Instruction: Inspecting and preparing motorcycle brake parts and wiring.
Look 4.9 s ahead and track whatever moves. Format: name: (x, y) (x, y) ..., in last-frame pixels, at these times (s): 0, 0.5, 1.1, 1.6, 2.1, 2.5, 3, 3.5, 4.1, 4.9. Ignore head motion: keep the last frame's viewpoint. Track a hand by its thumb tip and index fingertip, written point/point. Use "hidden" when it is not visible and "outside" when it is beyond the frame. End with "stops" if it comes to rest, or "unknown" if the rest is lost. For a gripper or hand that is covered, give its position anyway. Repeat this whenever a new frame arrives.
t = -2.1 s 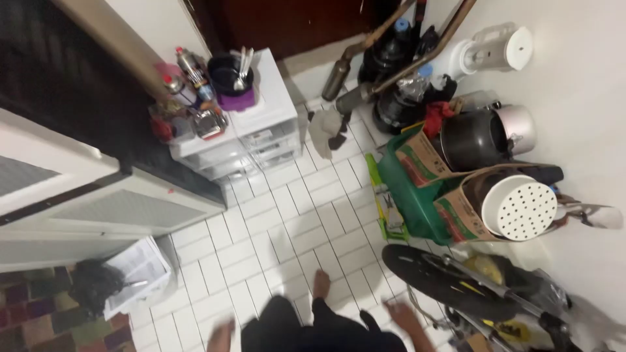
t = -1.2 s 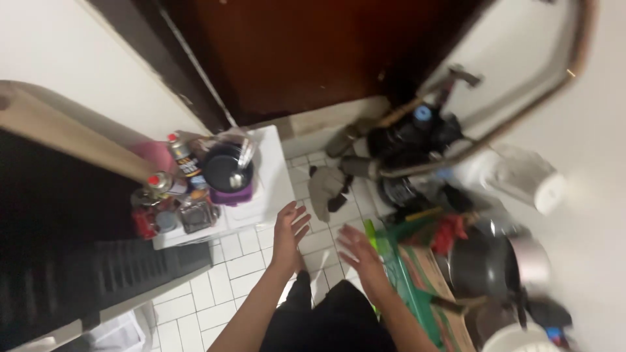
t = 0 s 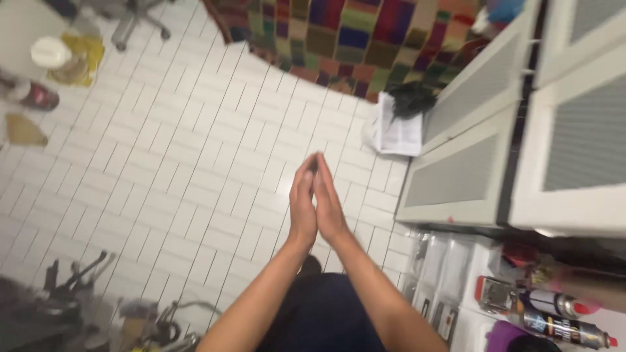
left hand: (307, 177)/(316, 159) (236, 89)/(243, 80) (187, 70)/(192, 64) (164, 55)/(173, 51) (165, 36)/(170, 30) (163, 38)/(169, 33) (163, 39)/(169, 35) (166, 45)/(170, 41) (156, 45)/(161, 41) (149, 42)/(154, 38)
right hand: (322, 180)/(321, 159) (245, 88)/(248, 79) (192, 63)/(195, 62) (174, 53)/(178, 50) (171, 32)/(174, 31) (170, 35)/(171, 32) (168, 34)/(171, 34) (171, 39)/(171, 39) (163, 42)/(164, 42) (157, 38)/(157, 39)

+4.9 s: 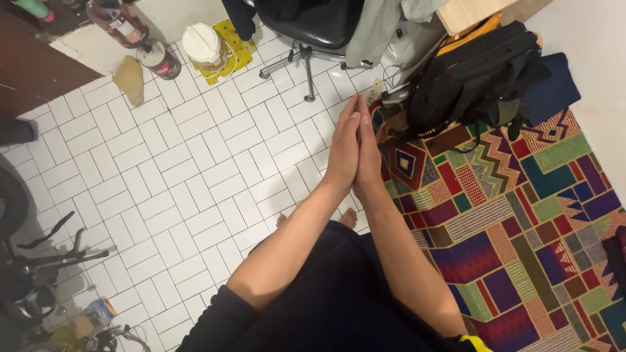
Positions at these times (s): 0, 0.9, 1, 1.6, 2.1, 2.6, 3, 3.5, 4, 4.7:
left hand: (353, 115)/(357, 96) (346, 117)/(347, 95) (342, 115)/(337, 94) (322, 136)/(301, 113) (316, 121)/(321, 114) (331, 113)/(337, 110) (317, 126)/(322, 121) (301, 158)/(304, 156) (283, 187)/(281, 182) outside
right hand: (366, 117)/(360, 97) (357, 138)/(353, 114) (353, 145)/(349, 121) (348, 135)/(351, 111) (348, 105)/(341, 96) (340, 99)/(328, 98) (389, 112)/(405, 113) (407, 94)/(411, 89) (318, 162)/(314, 164) outside

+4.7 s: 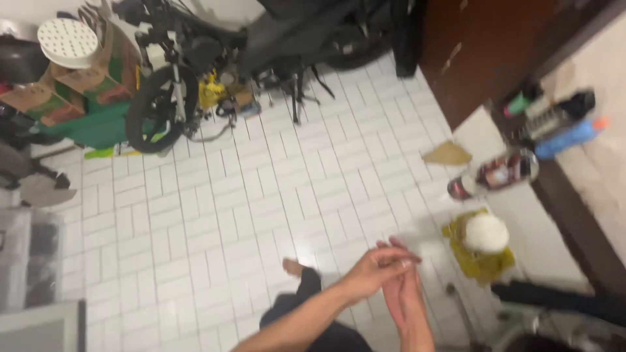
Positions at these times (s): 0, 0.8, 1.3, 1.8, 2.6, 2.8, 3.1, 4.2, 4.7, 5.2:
multicolored wiring harness with connectors: (213, 136) (213, 136) (213, 136) (213, 136) (207, 142) (203, 136) (203, 132) (198, 118) (201, 116) (199, 113)
left hand: (411, 267)/(420, 267) (138, 102)/(174, 88) (146, 80)/(167, 81) (227, 136)/(229, 138) (231, 136)/(226, 134) (222, 133)/(215, 130) (221, 131)/(216, 131) (204, 118)/(204, 116) (206, 121)/(207, 119) (204, 111)/(194, 101)
right hand: (413, 260)/(394, 244) (229, 70)/(202, 93) (215, 78)/(204, 87) (246, 124)/(245, 128) (226, 128)/(227, 129) (225, 124)/(226, 126) (222, 127)/(222, 127) (212, 102)/(208, 106) stops

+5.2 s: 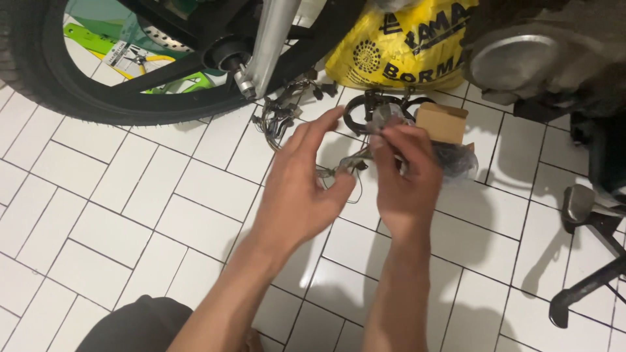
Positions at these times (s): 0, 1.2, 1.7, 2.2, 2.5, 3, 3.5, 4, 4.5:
multicolored wiring harness with connectors: (325, 170) (321, 161) (326, 169) (319, 168) (325, 169) (340, 175) (350, 174) (350, 176) (345, 178)
left hand: (350, 175)/(342, 110) (352, 159)/(339, 120) (369, 175)/(373, 132) (347, 161)/(351, 130) (346, 158)/(353, 130) (347, 149)/(344, 109) (357, 155)/(357, 114) (355, 148)/(358, 105) (365, 155)/(371, 125)
right hand: (377, 143)/(380, 134) (384, 157)/(390, 148) (380, 158)/(389, 150) (368, 158)/(377, 151) (368, 160)/(378, 147) (380, 155)/(382, 150) (383, 154)/(384, 149) (385, 153)/(384, 146) (382, 156)/(377, 154)

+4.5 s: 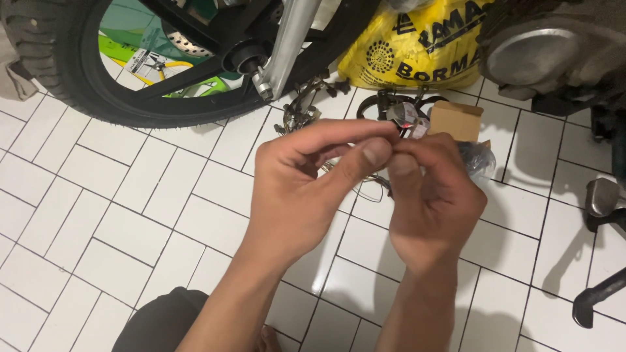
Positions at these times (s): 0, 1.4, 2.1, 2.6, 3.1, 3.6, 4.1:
multicolored wiring harness with connectors: (360, 180) (358, 172) (309, 139) (320, 136) (322, 147) (334, 139) (338, 137)
left hand: (380, 153)/(385, 125) (382, 169)/(395, 144) (294, 97)/(305, 77) (293, 100)/(303, 84) (297, 106)/(311, 105) (337, 139)/(328, 96) (353, 150)/(348, 114)
right hand: (397, 155)/(392, 153) (425, 139)/(464, 114) (431, 145)/(433, 148) (357, 193)/(360, 187) (364, 172)/(363, 163) (344, 162)/(342, 144) (352, 160)/(347, 146)

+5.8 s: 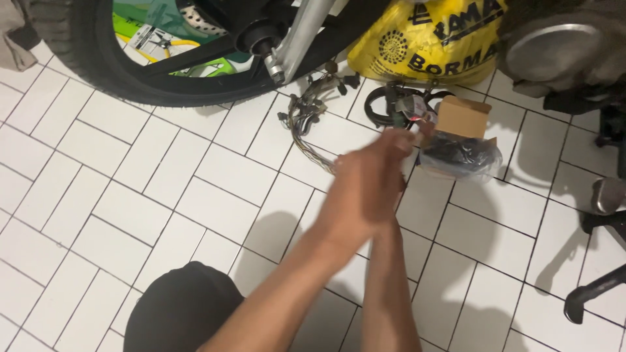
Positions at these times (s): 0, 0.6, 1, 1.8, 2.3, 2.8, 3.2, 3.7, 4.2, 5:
multicolored wiring harness with connectors: (318, 158) (336, 169) (345, 151) (340, 155) (343, 154) (343, 154) (343, 154) (343, 154) (343, 154) (320, 146)
brake master cylinder with coiled black hose: (408, 106) (408, 106) (408, 106) (408, 106) (408, 106) (408, 106) (408, 106) (427, 105) (425, 107) (417, 109)
left hand: (398, 150)/(400, 132) (381, 230)/(379, 185) (387, 237)/(369, 203) (389, 233)/(374, 195) (390, 232)/(376, 196) (394, 231)/(379, 192) (394, 233)/(379, 195) (395, 234)/(381, 193) (397, 234)/(385, 193) (382, 141)/(372, 135)
right hand: (349, 178)/(356, 157) (373, 203)/(356, 171) (364, 132)/(369, 119) (387, 165)/(391, 153) (391, 165)/(408, 153) (477, 156)/(501, 170) (467, 147)/(509, 155) (417, 118)/(432, 107) (413, 127)/(429, 121) (418, 142)/(423, 112)

